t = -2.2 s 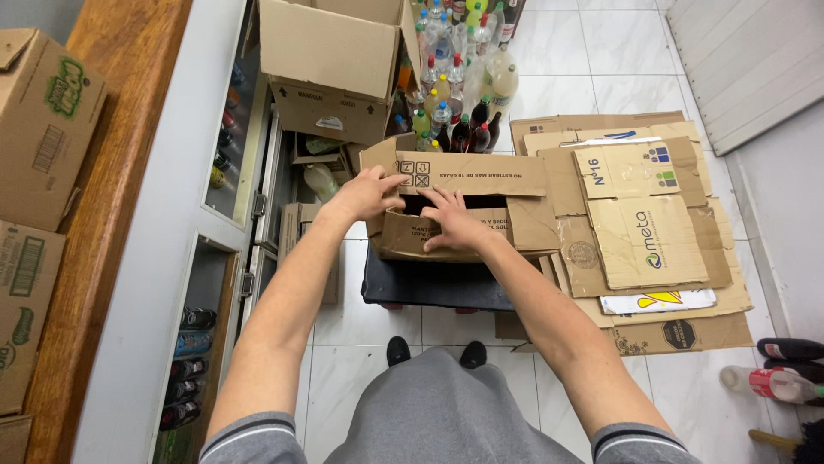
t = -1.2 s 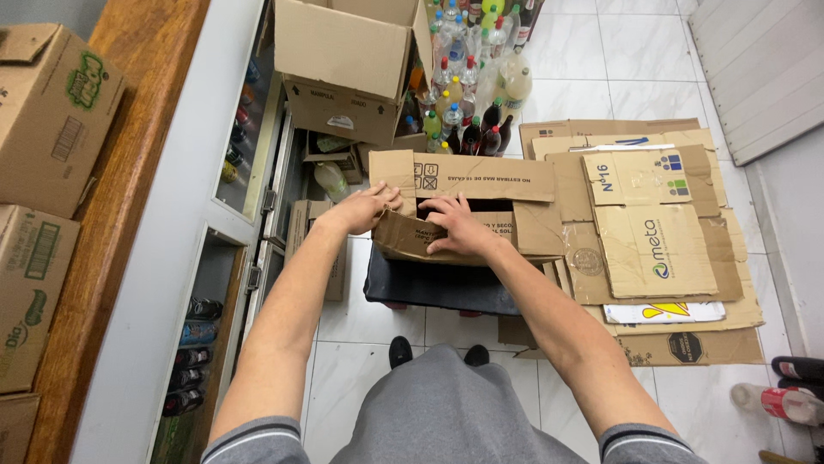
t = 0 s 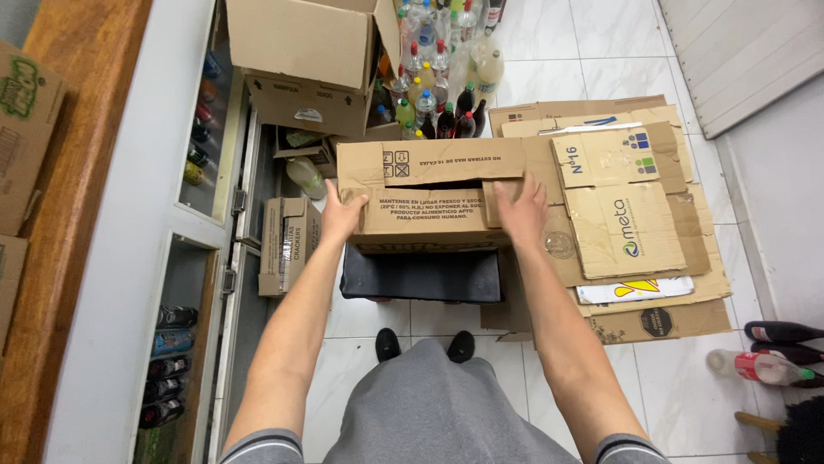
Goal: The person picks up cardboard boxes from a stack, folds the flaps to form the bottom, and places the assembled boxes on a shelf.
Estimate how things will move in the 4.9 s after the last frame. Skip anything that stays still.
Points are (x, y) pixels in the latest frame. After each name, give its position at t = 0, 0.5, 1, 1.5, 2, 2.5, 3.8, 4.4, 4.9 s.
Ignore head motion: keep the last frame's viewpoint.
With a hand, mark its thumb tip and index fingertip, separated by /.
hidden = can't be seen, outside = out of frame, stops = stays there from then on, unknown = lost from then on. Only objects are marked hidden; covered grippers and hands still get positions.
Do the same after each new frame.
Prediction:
long brown cardboard box with black warning text: (433, 193) (428, 194) (291, 195) (316, 228) (335, 246) (333, 248) (325, 231) stops
small tan Meta cardboard box: (617, 204) (617, 204) (617, 204) (617, 204) (617, 204) (617, 204) (617, 204) (582, 205) (559, 183)
left hand: (368, 197)/(328, 177) (357, 222)/(333, 207) (281, 295)/(260, 303) (318, 288)/(296, 304) (341, 302)/(326, 313) (335, 293)/(318, 312) (380, 251)/(380, 247) (590, 239)/(569, 226) (562, 217)/(545, 177)
right hand: (492, 182)/(526, 169) (497, 161)/(511, 172) (312, 116)/(312, 105) (310, 170)/(316, 162) (340, 201)/(345, 197) (335, 234)/(329, 214) (542, 242)/(535, 239) (638, 233)/(665, 231) (619, 223)/(631, 207)

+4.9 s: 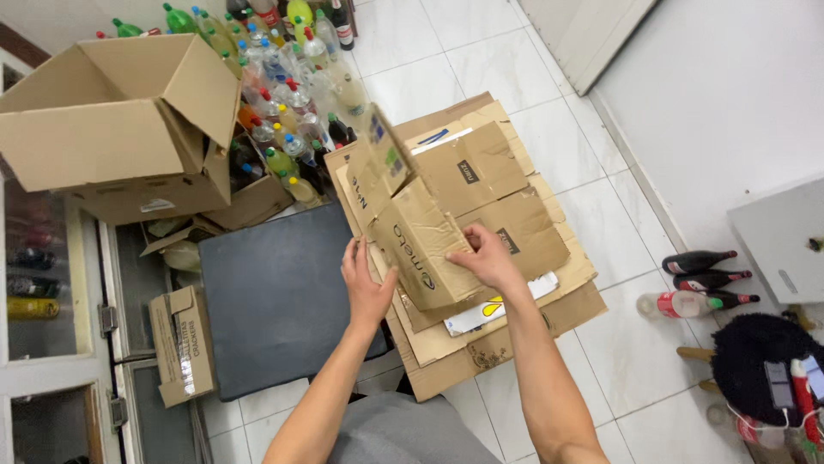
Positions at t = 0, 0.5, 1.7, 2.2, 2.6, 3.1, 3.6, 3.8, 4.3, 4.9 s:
small tan Meta cardboard box: (407, 219) (297, 285) (287, 287) (286, 289) (293, 285) (298, 292) (305, 289) (303, 289) (297, 259) (310, 278)
left hand: (394, 271)/(363, 237) (293, 296)/(275, 268) (251, 321)/(238, 266) (193, 318)/(173, 284) (194, 336)/(207, 308) (232, 317)/(221, 308) (252, 319)/(247, 293) (245, 319)/(219, 284) (182, 292)/(214, 292) (267, 337)/(264, 307)
right hand: (447, 261)/(458, 239) (309, 300)/(322, 288) (301, 278)/(311, 271) (304, 294)/(275, 264) (275, 331)/(255, 293) (281, 344)/(264, 326) (274, 337)/(268, 301) (271, 333)/(270, 289) (318, 261)/(326, 251) (323, 290)/(340, 279)

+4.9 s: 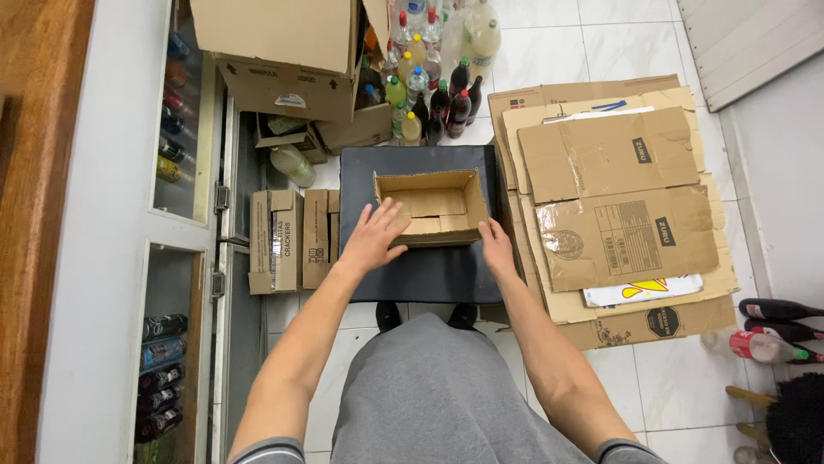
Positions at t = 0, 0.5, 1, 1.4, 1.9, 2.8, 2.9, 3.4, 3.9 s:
small tan Meta cardboard box: (431, 209) (425, 210) (417, 212) (420, 218) (424, 218) (436, 219) (435, 218) (439, 220) (352, 228)
left hand: (405, 250)/(410, 220) (386, 216)/(403, 180) (377, 218)/(369, 181) (369, 226)/(374, 197) (380, 230)/(377, 217) (413, 239)/(403, 212) (411, 237)/(402, 211) (401, 236)/(400, 236) (326, 259)/(307, 257)
right hand: (477, 220)/(484, 217) (478, 228)/(479, 219) (456, 224)/(447, 208) (421, 241)/(403, 209) (424, 255)/(411, 232) (426, 246)/(426, 222) (427, 242)/(426, 219) (455, 232)/(482, 199) (393, 223)/(403, 189)

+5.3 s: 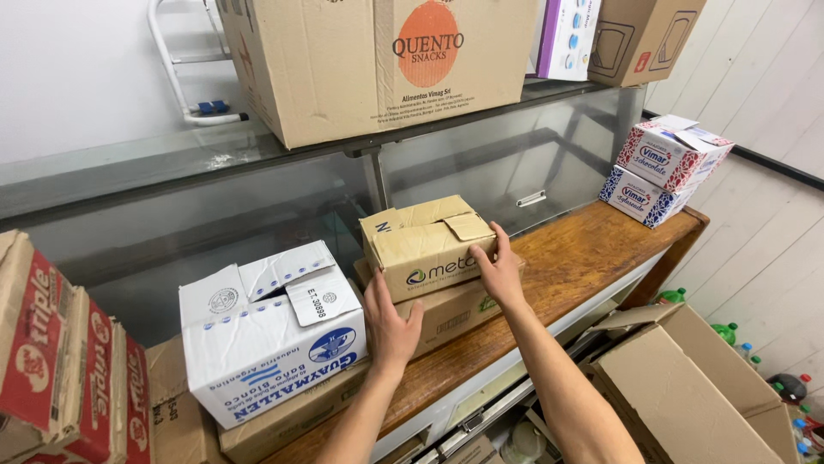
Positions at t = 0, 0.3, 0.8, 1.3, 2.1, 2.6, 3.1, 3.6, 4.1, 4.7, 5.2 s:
left hand: (420, 306)/(378, 270) (420, 303)/(377, 270) (501, 398)/(472, 351) outside outside outside outside outside outside outside outside
right hand: (471, 246)/(492, 223) (471, 246)/(491, 221) (549, 373)/(559, 350) outside unknown

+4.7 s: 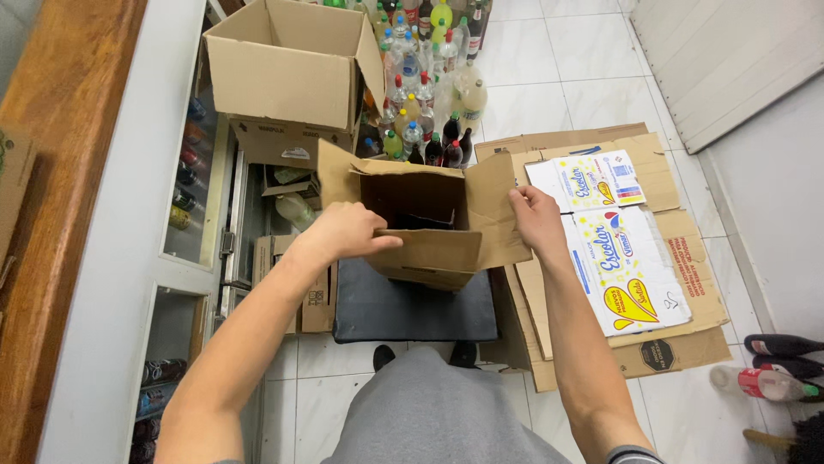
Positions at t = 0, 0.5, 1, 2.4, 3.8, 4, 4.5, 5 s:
brown Zupay cardboard box with clear tape: (422, 219) (434, 215) (421, 219) (398, 216) (417, 217) (424, 213) (427, 194) (433, 204)
left hand: (401, 240)/(371, 243) (395, 236)/(408, 171) (409, 243)/(407, 159) (346, 226)/(347, 210) (406, 220)/(399, 187) (385, 201)/(356, 185) (343, 195)/(373, 208) (383, 249)/(379, 227)
right hand: (514, 194)/(506, 198) (514, 198)/(513, 190) (469, 196)/(472, 173) (400, 252)/(395, 209) (425, 197)/(430, 188) (464, 175)/(483, 162) (519, 175)/(489, 186) (457, 256)/(474, 226)

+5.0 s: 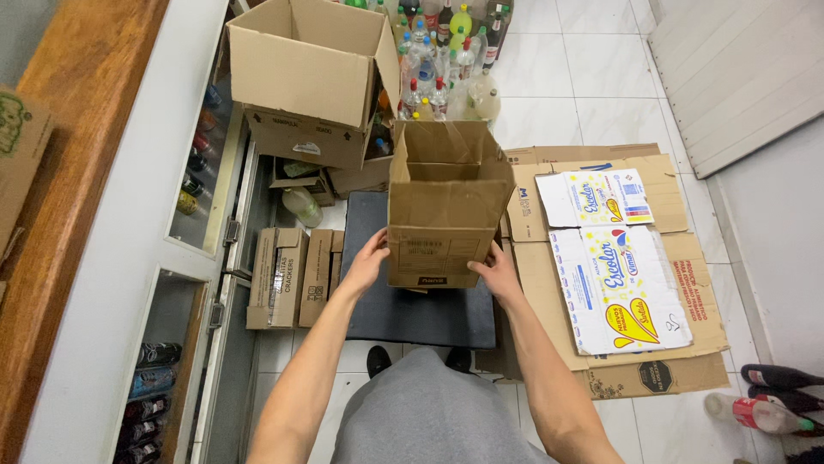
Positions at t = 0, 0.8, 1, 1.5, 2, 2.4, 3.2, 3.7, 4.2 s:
brown Zupay cardboard box with clear tape: (444, 209) (438, 229) (436, 232) (434, 227) (431, 234) (429, 238) (432, 239) (458, 243) (457, 241)
left hand: (390, 250)/(388, 227) (400, 272)/(393, 251) (412, 263)/(385, 255) (396, 254)/(414, 191) (387, 232)/(379, 198) (370, 241)/(380, 210) (398, 254)/(381, 245) (429, 249)/(422, 229) (434, 236)/(438, 202)
right hand: (463, 262)/(482, 233) (492, 255)/(500, 234) (514, 250)/(509, 240) (504, 258)/(503, 244) (452, 242)/(454, 237) (433, 216)/(423, 189) (431, 283)/(419, 253) (434, 288)/(434, 255) (429, 281)/(428, 251)

